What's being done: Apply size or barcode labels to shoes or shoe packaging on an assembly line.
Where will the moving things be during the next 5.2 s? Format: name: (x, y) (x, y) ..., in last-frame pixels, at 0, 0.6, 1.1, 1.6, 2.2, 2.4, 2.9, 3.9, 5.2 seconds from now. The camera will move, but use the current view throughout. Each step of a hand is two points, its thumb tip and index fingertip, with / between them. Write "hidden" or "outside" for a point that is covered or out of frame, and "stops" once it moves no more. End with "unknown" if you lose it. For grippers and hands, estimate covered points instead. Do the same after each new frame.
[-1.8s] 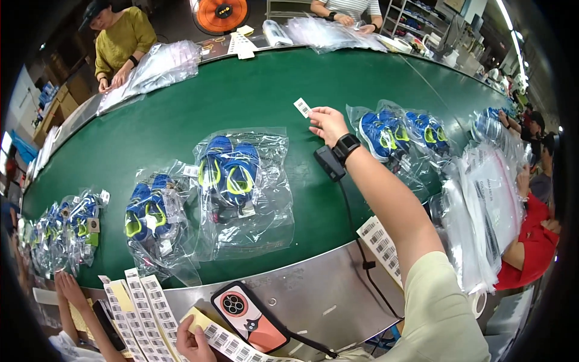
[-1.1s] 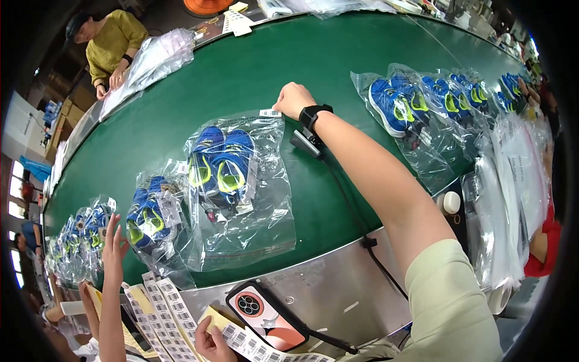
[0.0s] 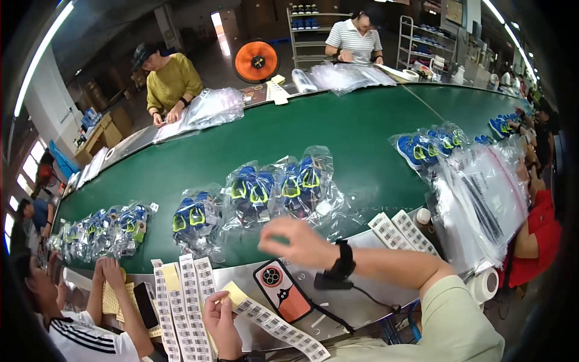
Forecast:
barcode label strip with yellow backing: (274, 324) (274, 320) (277, 314) (266, 324) (264, 320) (270, 325) (278, 323) hidden (288, 320)
bagged pair of blue shoes: (418, 154) (418, 154) (418, 154) (418, 154) (418, 154) (386, 154) (324, 178) (299, 184) (299, 184)
small white barcode sticker: hidden (238, 299) (286, 148) (308, 143) (311, 147) (291, 157) stops
left hand: (227, 299)/(227, 295) (234, 305)/(232, 294) (235, 295)/(228, 287) (228, 302)/(226, 295) (232, 302)/(229, 295) (232, 302)/(231, 294) (245, 296)/(243, 292) (258, 305)/(255, 297) (259, 300)/(254, 293)
right hand: (276, 243)/(282, 233) (250, 291)/(250, 286) (306, 147)/(306, 145) (312, 148)/(310, 152) (318, 150)/(325, 135) (401, 132)/(404, 127) (335, 164)/(338, 156) (274, 297)/(279, 294) (345, 157)/(344, 159)

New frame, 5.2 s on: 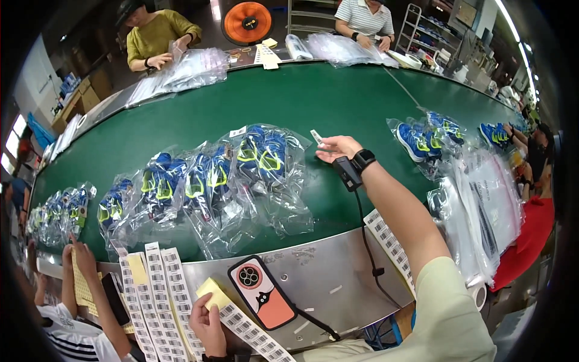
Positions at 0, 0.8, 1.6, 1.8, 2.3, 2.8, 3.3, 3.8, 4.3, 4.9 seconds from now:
barcode label strip with yellow backing: (246, 329) (248, 326) (261, 329) (277, 323) (277, 313) (277, 304) (277, 296) (280, 299) (281, 306) (271, 306)
bagged pair of blue shoes: (419, 144) (419, 144) (419, 144) (419, 144) (419, 144) (419, 144) (419, 144) (309, 166) (298, 169) (298, 169)
small white barcode sticker: hidden hidden hidden hidden hidden hidden (342, 97) (340, 111) (335, 126) (331, 134)
left hand: (212, 306)/(208, 296) (221, 308)/(218, 298) (230, 301)/(230, 294) (237, 303)/(231, 293) (255, 300)/(248, 289) (259, 299)/(246, 285) (245, 289)/(226, 274) (245, 288)/(229, 276) (247, 292)/(234, 280) (248, 293)/(238, 284)
right hand: (326, 136)/(324, 138) (321, 138)/(328, 129) (321, 186)/(315, 179) (273, 312)/(278, 300) (268, 300)/(272, 295) (274, 303)/(280, 296) (327, 115)/(334, 93) (331, 127)/(341, 113) (328, 125)/(329, 127) (313, 138)/(316, 137)

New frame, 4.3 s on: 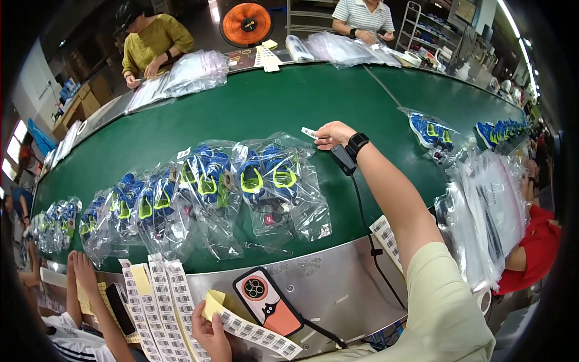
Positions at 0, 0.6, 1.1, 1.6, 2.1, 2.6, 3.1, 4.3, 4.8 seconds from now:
barcode label strip with yellow backing: (253, 333) (244, 331) (253, 331) (256, 320) (277, 328) (295, 314) (314, 316) (283, 313) (284, 308)
bagged pair of blue shoes: (434, 134) (434, 134) (434, 134) (426, 132) (382, 138) (330, 160) stops
small white barcode sticker: hidden hidden hidden hidden hidden hidden (290, 287) (322, 119) (310, 127)
left hand: (216, 316)/(205, 303) (219, 317)/(210, 306) (225, 315)/(215, 304) (236, 311)/(225, 300) (241, 307)/(237, 299) (273, 305)/(264, 293) (299, 299)/(295, 290) (265, 302)/(262, 298) (266, 301)/(265, 295)
right hand: (313, 131)/(315, 133) (297, 146)/(301, 145) (336, 139)/(339, 136) (416, 139)/(416, 137) (370, 143)/(364, 139) (291, 304)/(298, 297) (317, 288)/(311, 286) (330, 116)/(330, 116) (322, 125)/(330, 117)

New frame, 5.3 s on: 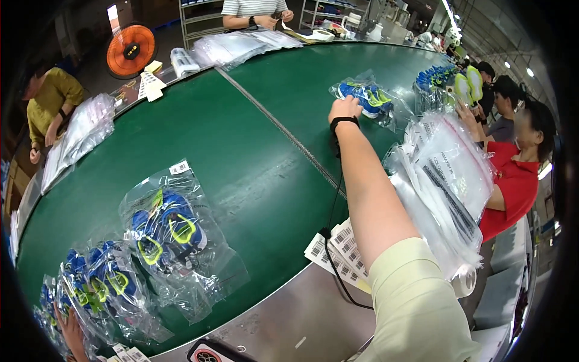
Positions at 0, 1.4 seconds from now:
bagged pair of blue shoes: (367, 100) (322, 167)
left hand: (78, 311)/(74, 300) (196, 345)/(200, 341)
right hand: (346, 111)/(350, 108) (275, 134)/(269, 130)

